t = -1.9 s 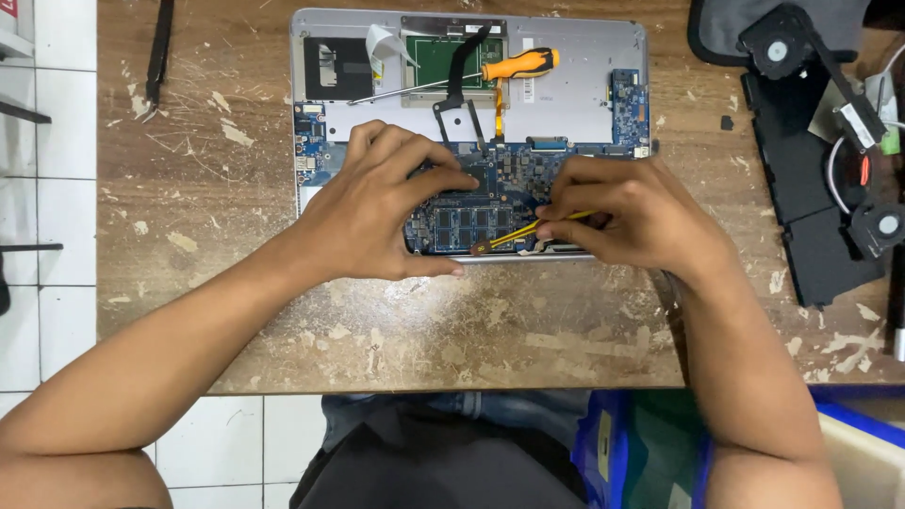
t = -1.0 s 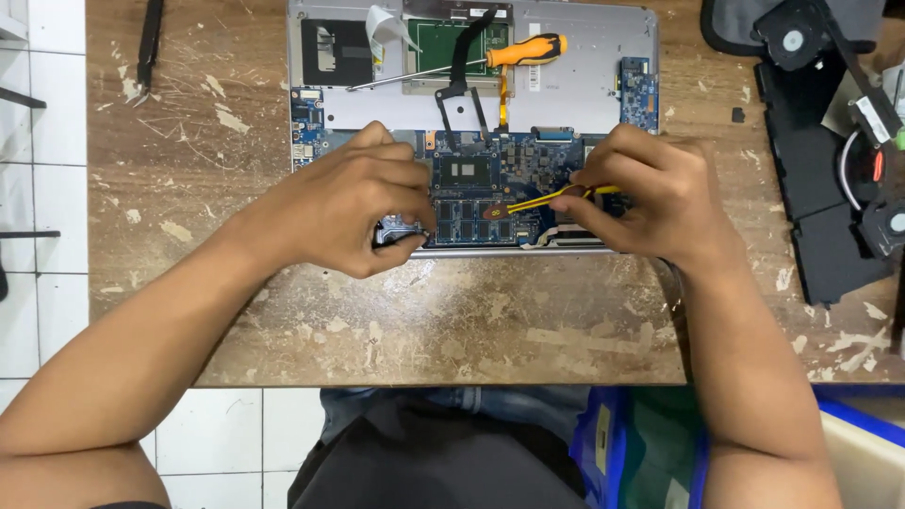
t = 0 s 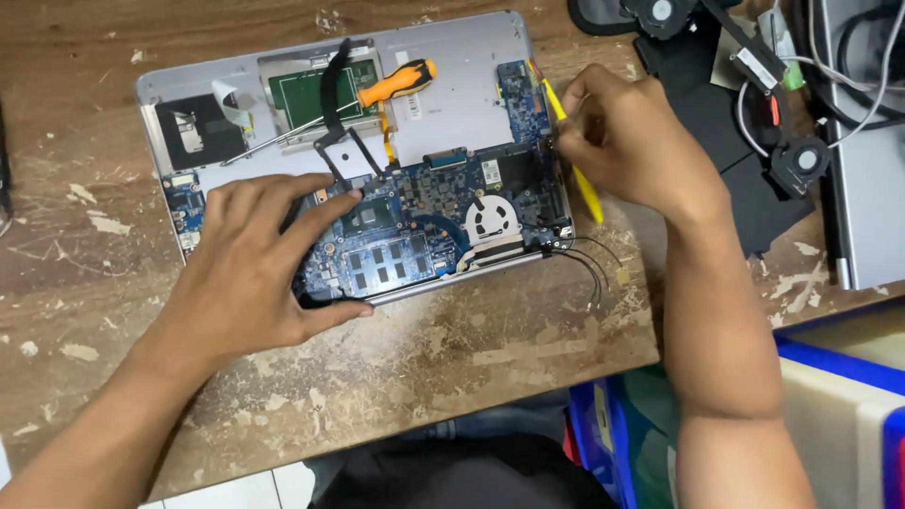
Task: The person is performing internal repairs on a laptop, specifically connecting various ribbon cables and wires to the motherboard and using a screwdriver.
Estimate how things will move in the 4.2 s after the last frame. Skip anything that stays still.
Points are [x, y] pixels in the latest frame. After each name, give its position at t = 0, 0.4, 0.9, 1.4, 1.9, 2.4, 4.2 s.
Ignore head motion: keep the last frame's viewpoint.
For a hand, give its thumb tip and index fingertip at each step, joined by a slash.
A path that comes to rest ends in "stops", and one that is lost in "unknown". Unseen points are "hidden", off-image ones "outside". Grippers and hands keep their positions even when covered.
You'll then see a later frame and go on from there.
open silver laptop: [361, 173] [357, 173] [345, 181] [343, 178] [328, 191] [321, 169] [322, 169]
yellow toothbrush: [564, 137] [563, 171] [503, 135] [491, 138] [515, 193] [501, 285] [448, 243]
left hand: [370, 320]/[352, 194] [366, 338]/[355, 194] [323, 325]/[342, 199] [326, 325]/[341, 203] [271, 287]/[328, 203] [194, 208]/[277, 159] [368, 281]/[377, 269]
right hand: [571, 130]/[571, 118] [550, 156]/[561, 154] [530, 132]/[529, 110] [540, 121]/[531, 123] [546, 149]/[560, 153] [497, 244]/[514, 244] unknown

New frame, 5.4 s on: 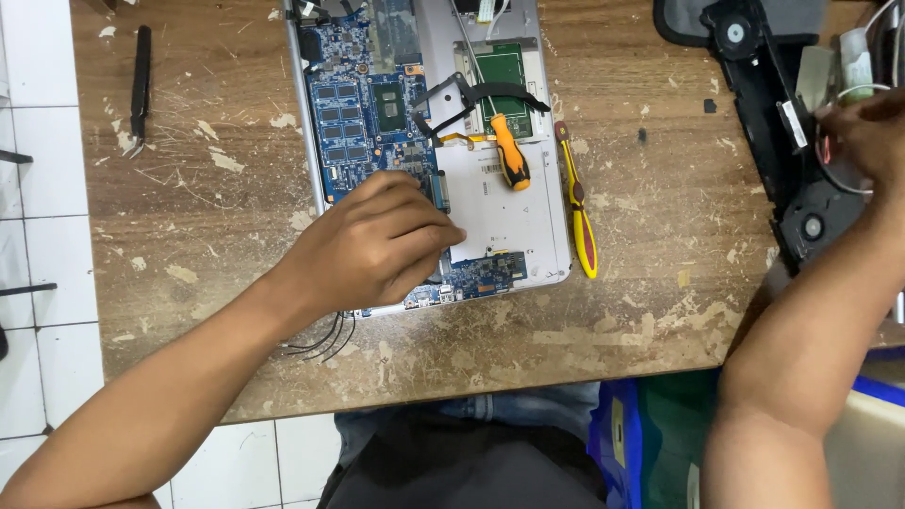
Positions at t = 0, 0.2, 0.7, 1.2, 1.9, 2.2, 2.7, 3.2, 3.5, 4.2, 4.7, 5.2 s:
open silver laptop: [428, 130] [428, 130] [427, 127] [424, 96] [422, 81] stops
red screwdriver: [826, 147] [787, 156] [599, 202] [584, 213] [551, 210] [546, 210] [540, 211] [529, 214] [513, 233] [539, 217] hidden hidden
left hand: [451, 247]/[460, 238] [452, 255]/[461, 251] [453, 308]/[469, 273] [448, 281]/[453, 249] [447, 251]/[456, 224] [478, 244]/[467, 236] [486, 267]/[481, 237] [489, 264]/[482, 244] [487, 260]/[479, 245] [492, 229]/[506, 189] [548, 220]/[566, 206] [563, 231]/[545, 225]
right hand: [821, 105]/[833, 119] [871, 86]/[872, 89] [584, 201]/[573, 199] [559, 227]/[556, 208] [531, 223]/[564, 197] [524, 232]/[564, 203] [517, 230]/[557, 206] [513, 222]/[530, 206] [511, 223]/[513, 222] [514, 221]/[529, 200] [508, 209]/[548, 221] [509, 219]/[522, 223]

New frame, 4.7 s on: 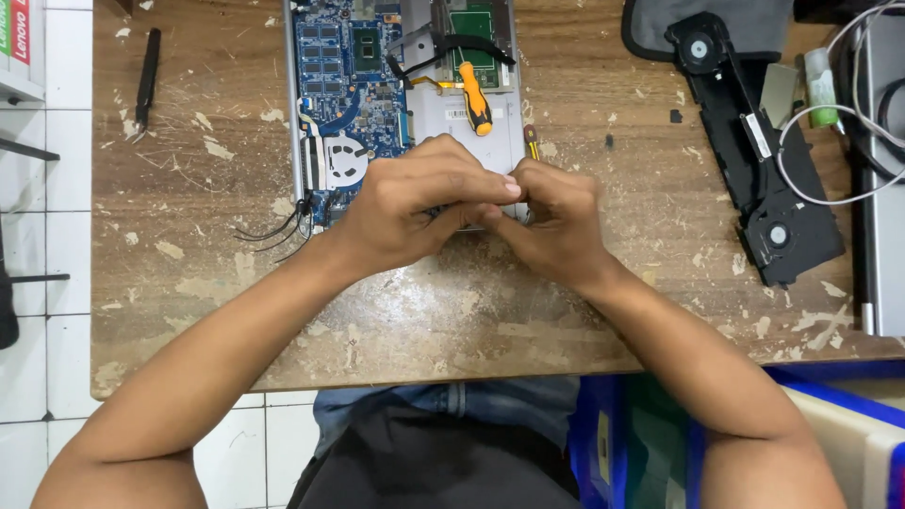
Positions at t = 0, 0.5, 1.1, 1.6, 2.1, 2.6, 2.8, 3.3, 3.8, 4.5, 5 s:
left hand: [503, 204]/[517, 191] [515, 215]/[499, 209] [495, 205]/[505, 196] [495, 215]/[499, 185] [514, 203]/[507, 198] [520, 211]/[504, 202] [506, 210]/[510, 191] [506, 208]/[503, 191] [505, 208]/[509, 187] [506, 209]/[510, 195] [503, 209]/[502, 191]
right hand: [477, 200]/[513, 213] [473, 207]/[487, 212] [485, 207]/[484, 203] [478, 208]/[481, 207] [480, 206]/[486, 211] [479, 215]/[480, 213] [473, 225]/[470, 212] [472, 219]/[483, 196] [477, 217]/[489, 204] [480, 219]/[478, 219] [471, 208]/[476, 198]

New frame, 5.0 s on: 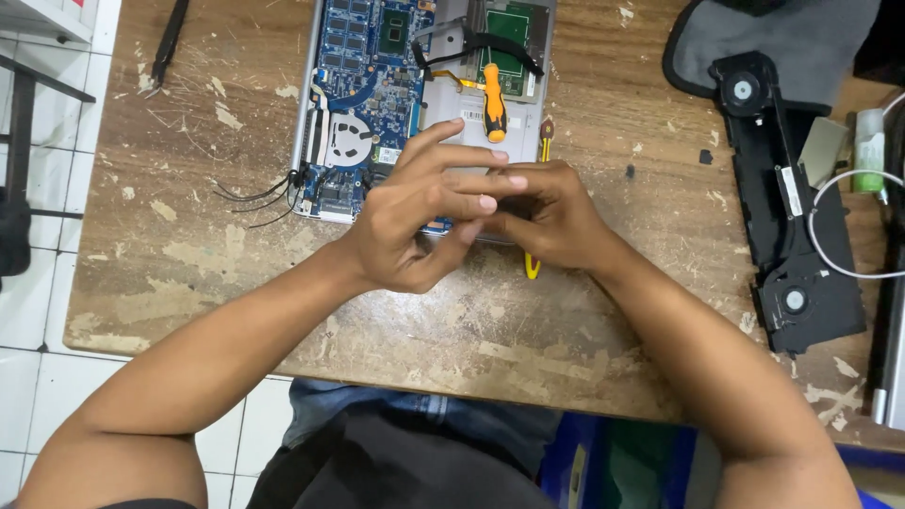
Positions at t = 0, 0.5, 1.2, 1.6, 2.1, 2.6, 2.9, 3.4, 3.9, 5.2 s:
yellow toothbrush: [544, 153] [544, 153] [544, 153] [544, 153] [544, 153] [548, 176] [567, 147] stops
left hand: [496, 230]/[498, 210] [505, 236]/[499, 219] [484, 221]/[486, 213] [494, 231]/[479, 217] [493, 232]/[484, 219] [485, 221]/[489, 217] [489, 229]/[473, 216] [484, 237]/[486, 213] [476, 216]/[500, 202] [477, 226]/[476, 210]
right hand: [468, 221]/[476, 211] [467, 236]/[477, 224] [472, 215]/[472, 211] [463, 225]/[473, 215] [458, 239]/[472, 228] [489, 215]/[489, 199] [459, 222]/[476, 215] [462, 226]/[477, 209] [465, 221]/[458, 218] [461, 225]/[446, 218]

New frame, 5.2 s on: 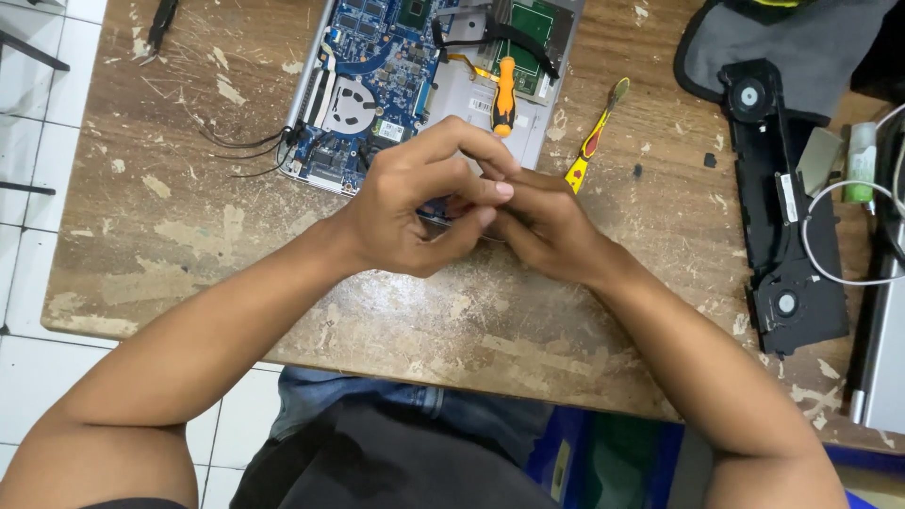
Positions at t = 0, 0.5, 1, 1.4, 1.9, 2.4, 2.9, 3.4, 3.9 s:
red screwdriver: [460, 204] [456, 210] [453, 216] [455, 212] [457, 207] [461, 196] [485, 191] [491, 186] [498, 181]
left hand: [502, 217]/[501, 201] [485, 231]/[461, 221] [481, 226]/[448, 205] [471, 225]/[450, 215] [463, 229]/[443, 207] [426, 223]/[440, 194] [463, 217]/[455, 190] [464, 216]/[456, 193] [462, 216]/[455, 198]
right hand: [478, 216]/[461, 209] [467, 209]/[472, 217] [455, 217]/[461, 208] [455, 213]/[438, 201] [457, 207]/[458, 206] [460, 209]/[464, 184] [473, 206]/[483, 182] [478, 196]/[483, 170] [484, 190]/[498, 158]

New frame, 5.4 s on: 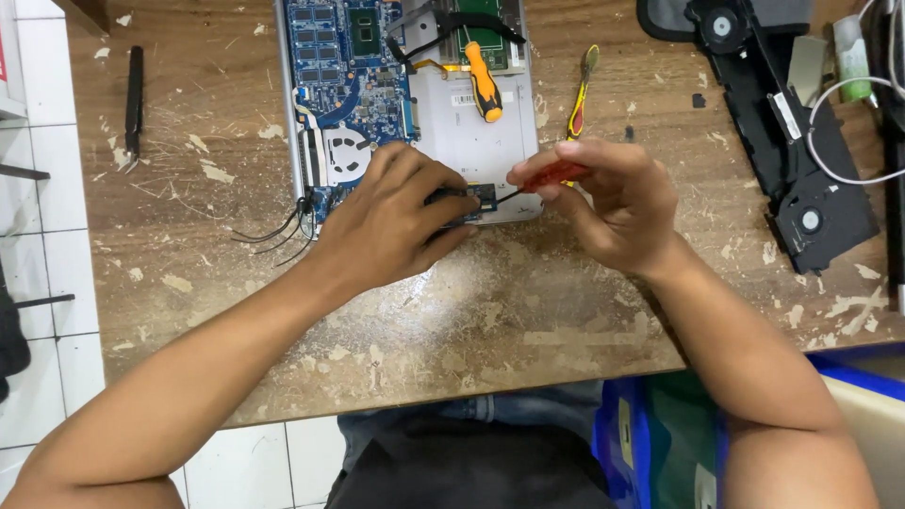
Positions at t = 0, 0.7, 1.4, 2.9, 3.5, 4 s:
open silver laptop: [410, 78] [405, 81] [407, 77] [422, 130] stops
red screwdriver: [549, 175] [548, 158] [554, 156] [597, 116] [559, 133] [587, 124]
black heat pipe with bracket: [461, 21] [461, 21] [461, 21] [461, 21] [497, 90] [546, 10]
left hand: [472, 228]/[465, 212] [478, 223]/[469, 206] [466, 210]/[461, 203] [469, 238]/[470, 237] [491, 184]/[490, 180] [508, 135]/[508, 132]
right hand: [543, 188]/[558, 147] [543, 173]/[572, 120] [550, 168]/[582, 119] [579, 135]/[585, 86] [533, 147]/[545, 131] [560, 118]/[561, 113]

